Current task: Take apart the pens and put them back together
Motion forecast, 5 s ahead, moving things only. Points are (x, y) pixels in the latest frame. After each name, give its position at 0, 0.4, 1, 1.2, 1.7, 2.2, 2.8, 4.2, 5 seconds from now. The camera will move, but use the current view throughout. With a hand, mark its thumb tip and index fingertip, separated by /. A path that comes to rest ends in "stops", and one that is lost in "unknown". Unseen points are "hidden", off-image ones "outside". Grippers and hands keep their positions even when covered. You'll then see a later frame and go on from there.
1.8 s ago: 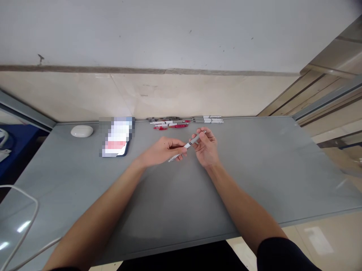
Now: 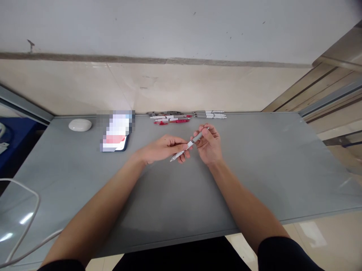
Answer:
left hand: (190, 146)/(189, 156) (189, 147)/(189, 149) (191, 148)/(189, 157) (190, 146)/(188, 151) (189, 146)/(187, 157) (189, 145)/(187, 153) (191, 144)/(189, 149) stops

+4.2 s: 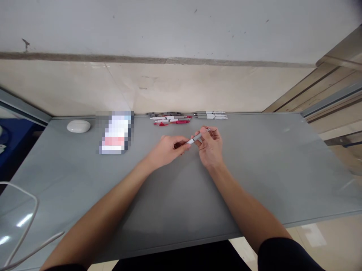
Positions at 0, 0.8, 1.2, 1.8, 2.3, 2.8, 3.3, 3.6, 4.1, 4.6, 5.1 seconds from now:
left hand: (191, 146)/(190, 149) (192, 147)/(190, 148) (191, 147)/(192, 156) (192, 148)/(192, 154) (193, 150)/(193, 159) stops

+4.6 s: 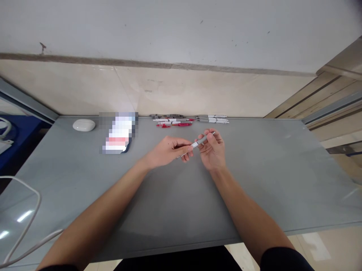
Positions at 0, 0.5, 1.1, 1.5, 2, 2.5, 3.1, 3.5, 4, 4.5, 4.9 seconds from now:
white pen with gray grip: (195, 145) (194, 147) (181, 127) (178, 130) (192, 134) (204, 143) (202, 138) stops
left hand: (194, 148)/(192, 157) (194, 151)/(192, 159) (185, 130)/(184, 131) (183, 130)/(182, 130) (191, 149)/(192, 143) (176, 144)/(179, 141) (178, 148)/(179, 137) (179, 148)/(179, 136) (180, 150)/(179, 136) stops
right hand: (208, 134)/(211, 132) (207, 135)/(210, 135) (209, 130)/(206, 130) (195, 136)/(193, 133) (212, 124)/(208, 128) (227, 128)/(220, 130) (226, 133)/(219, 137) (227, 133)/(222, 138) stops

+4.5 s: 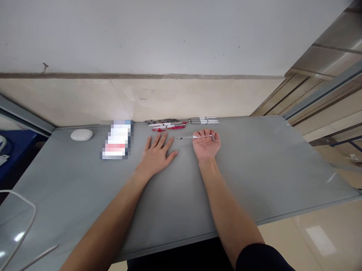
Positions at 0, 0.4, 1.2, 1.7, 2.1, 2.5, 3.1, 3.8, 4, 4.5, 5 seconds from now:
right hand: (216, 132)/(214, 136) (215, 132)/(213, 137) (216, 131)/(213, 136) (217, 131)/(213, 136) (214, 131)/(213, 135) (214, 131)/(213, 135) (221, 132)/(214, 136) (218, 130)/(208, 136) (219, 126)/(208, 128) (185, 147)/(176, 142) (195, 137)/(188, 135)

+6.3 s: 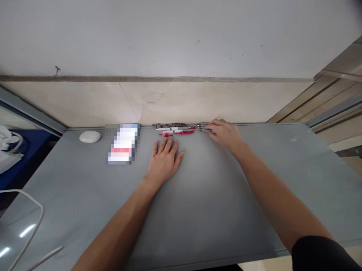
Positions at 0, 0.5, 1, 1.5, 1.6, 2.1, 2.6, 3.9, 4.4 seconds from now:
red pen: (176, 133) (176, 133) (176, 133) (176, 133) (176, 133) (176, 133) (177, 133) (189, 155) (190, 155)
left hand: (182, 154)/(178, 142) (181, 153)/(179, 142) (181, 156)/(179, 143) (182, 155)/(180, 144) (182, 152)/(181, 143) (177, 138)/(180, 134) (176, 134)/(178, 135) (188, 155)/(190, 153) (194, 157)/(191, 162)
right hand: (212, 130)/(206, 130) (198, 145)/(193, 141) (190, 160)/(188, 148) (190, 159)/(189, 147) (190, 159)/(189, 147) (190, 159)/(188, 148) (190, 159)/(189, 147) (199, 141)/(194, 139) (199, 139)/(200, 138)

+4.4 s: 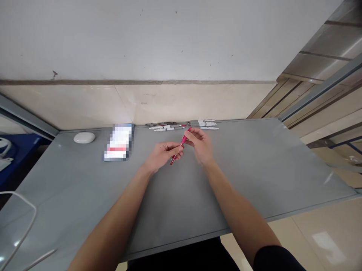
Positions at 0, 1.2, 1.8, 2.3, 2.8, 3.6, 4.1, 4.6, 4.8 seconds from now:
right hand: (187, 132)/(188, 131) (188, 134)/(190, 134) (190, 134)/(190, 133) (191, 136)/(194, 135) (191, 136)/(195, 136) (189, 136)/(191, 134) stops

